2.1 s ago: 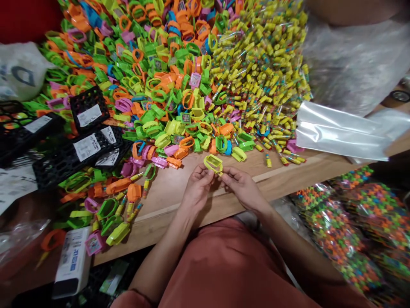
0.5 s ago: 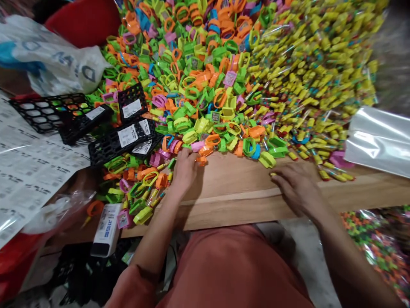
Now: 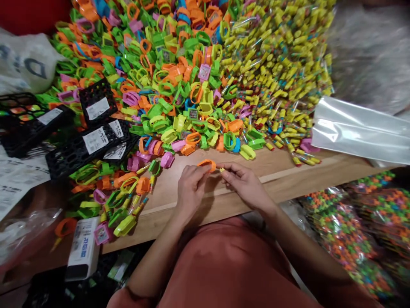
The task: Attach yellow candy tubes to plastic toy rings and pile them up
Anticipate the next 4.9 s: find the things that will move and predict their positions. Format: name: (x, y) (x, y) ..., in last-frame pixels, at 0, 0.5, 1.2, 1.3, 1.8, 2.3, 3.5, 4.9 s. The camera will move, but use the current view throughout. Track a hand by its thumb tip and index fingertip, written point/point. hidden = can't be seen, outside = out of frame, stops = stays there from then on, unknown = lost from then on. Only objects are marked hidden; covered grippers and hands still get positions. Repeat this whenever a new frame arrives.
orange toy ring: (207, 165) (209, 168) (189, 167) (151, 166) (123, 171) stops
pink toy ring: (167, 160) (167, 160) (167, 160) (167, 160) (170, 159) (210, 164) (216, 169) (143, 159)
yellow candy tube: (222, 170) (221, 177) (211, 178) (172, 168) hidden hidden hidden hidden
yellow candy tube: hidden hidden hidden hidden (260, 162) (222, 171) (229, 179) (153, 154)
left hand: (209, 174)/(213, 168) (207, 178)/(218, 173) (187, 181)/(198, 174) (157, 175)/(163, 167) (169, 158)/(170, 157) (214, 175)/(220, 171) (214, 181)/(227, 176) (159, 158)/(155, 147)
right hand: (220, 173)/(215, 167) (219, 180)/(214, 172) (235, 169)/(229, 167) (256, 156)/(250, 154) (261, 162)/(256, 159) (223, 174)/(215, 172) (229, 175)/(224, 183) (297, 160)/(289, 160)

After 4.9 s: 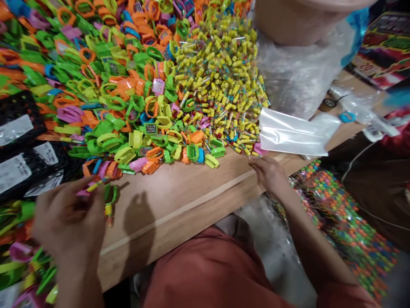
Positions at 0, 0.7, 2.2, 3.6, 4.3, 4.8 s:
pink toy ring: (86, 191) (97, 205) stops
yellow toy ring: (211, 161) (205, 163) (196, 180) (96, 190) stops
green toy ring: (193, 152) (193, 152) (193, 152) (183, 162) (186, 174) (186, 176)
yellow candy tube: (251, 157) (222, 175) (204, 188) (115, 201) stops
yellow candy tube: hidden hidden hidden (211, 177) (199, 183) (198, 187)
left hand: (107, 187)/(99, 175) (204, 171)/(206, 171) (199, 187)/(197, 187) (186, 169)/(178, 171) (190, 183)/(184, 180) (186, 179)/(187, 185)
right hand: (252, 164)/(247, 164) (220, 178)/(218, 175) (206, 191)/(200, 185) (208, 177)/(208, 172) (197, 189)/(195, 181) (197, 192)/(194, 188)

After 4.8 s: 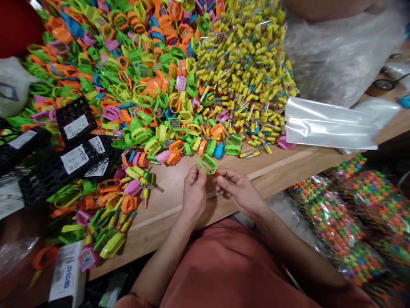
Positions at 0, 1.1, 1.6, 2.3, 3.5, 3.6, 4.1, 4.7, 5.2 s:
green toy ring: (207, 164) (209, 170) (230, 185) (193, 168) (196, 178) (195, 177) (110, 174) hidden hidden
orange toy ring: (176, 146) (176, 146) (176, 146) (176, 146) (176, 146) (176, 146) (176, 146) (178, 149) (203, 167)
yellow candy tube: (218, 175) (220, 181) (223, 191) (211, 178) (211, 184) (210, 183) hidden hidden hidden
yellow candy tube: (249, 154) (249, 154) (249, 154) (249, 154) (249, 154) (249, 154) (248, 154) (246, 159) (213, 171)
left hand: (207, 166)/(207, 173) (208, 171)/(211, 178) (222, 186)/(221, 192) (202, 175)/(193, 175) (208, 184)/(196, 185) (208, 184)/(195, 184) (103, 173)/(74, 182) (177, 153)/(181, 154) (206, 175)/(210, 170)
right hand: (217, 178)/(214, 176) (213, 188)/(213, 176) (212, 189)/(217, 187) (207, 182)/(205, 175) (212, 186)/(209, 183) (210, 185)/(209, 182) (253, 157)/(250, 154) (245, 158)/(249, 150) (212, 172)/(206, 170)

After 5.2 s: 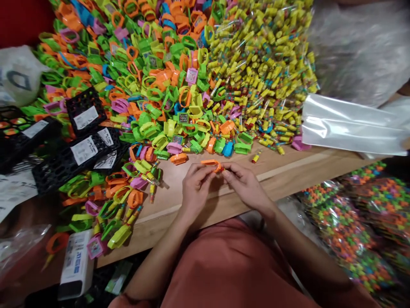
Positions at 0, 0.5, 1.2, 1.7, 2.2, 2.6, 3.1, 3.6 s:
orange toy ring: (212, 165) (211, 166) (212, 172) (102, 159) (116, 161) stops
orange toy ring: (179, 158) (179, 158) (179, 158) (179, 158) (188, 163) (206, 168) (208, 171) (204, 169)
yellow candy tube: (224, 170) (223, 175) (223, 177) (129, 164) hidden hidden hidden hidden
yellow candy tube: (256, 157) (256, 157) (256, 157) (254, 159) (231, 168) (217, 176) (220, 179) (215, 185)
left hand: (214, 173)/(218, 168) (209, 178)/(220, 172) (212, 183)/(224, 178) (140, 164)/(140, 156) (191, 168)/(191, 169) (208, 172)/(203, 171) (210, 174)/(205, 175) (198, 172)/(194, 172)
right hand: (221, 171)/(215, 169) (224, 177)/(214, 170) (220, 176)/(214, 180) (259, 162)/(253, 160) (231, 170)/(227, 168) (216, 179)/(213, 175) (222, 182)/(216, 176) (228, 175)/(223, 170)

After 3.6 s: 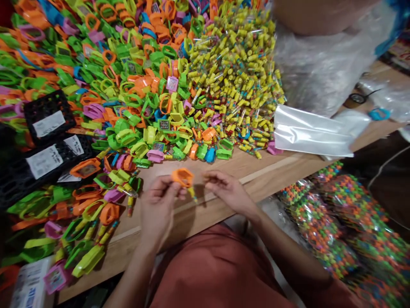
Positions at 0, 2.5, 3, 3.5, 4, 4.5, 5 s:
orange toy ring: (183, 178) hidden hidden (95, 197) stops
yellow toy ring: hidden hidden (151, 177) (163, 169) (174, 177) (178, 180) (182, 180)
yellow candy tube: hidden hidden (238, 156) (219, 166) (192, 181) (193, 188) (194, 189)
left hand: (177, 181)/(174, 181) (180, 174)/(178, 171) (93, 167)/(85, 155) (165, 175)/(167, 177) (177, 182)/(175, 183) (178, 183)/(177, 185) (179, 182)/(180, 185)

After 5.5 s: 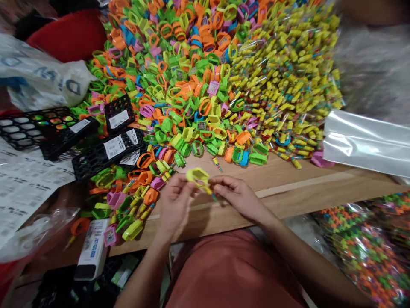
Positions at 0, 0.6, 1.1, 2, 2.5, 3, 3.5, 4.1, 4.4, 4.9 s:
yellow toy ring: (198, 177) (165, 175) (142, 173) stops
green toy ring: (197, 149) (197, 149) (199, 164) (212, 172) (215, 176) hidden hidden hidden hidden hidden
orange toy ring: (229, 153) (229, 153) (229, 153) (229, 153) (229, 153) (229, 153) (230, 153) (232, 169) (228, 170) (230, 172)
yellow candy tube: (217, 164) (219, 168) (213, 178) (223, 181) (226, 183) hidden hidden hidden hidden hidden
yellow candy tube: hidden hidden hidden hidden hidden hidden (276, 166) (245, 173) (244, 174) (240, 181)
left hand: (193, 180)/(190, 182) (176, 162)/(183, 162) (202, 171)/(197, 170) (216, 179)/(212, 177) (220, 183)/(216, 182) (167, 154)/(161, 150) (230, 154)/(228, 157) (234, 175)/(233, 173) (232, 178)/(235, 174) (229, 181)/(237, 178)
right hand: (216, 185)/(211, 184) (222, 171)/(218, 165) (214, 181)/(210, 172) (223, 184)/(218, 178) (219, 186)/(219, 185) (282, 158)/(278, 153) (274, 165)/(272, 162) (241, 175)/(238, 170) (244, 177)/(235, 172) (241, 184)/(231, 178)

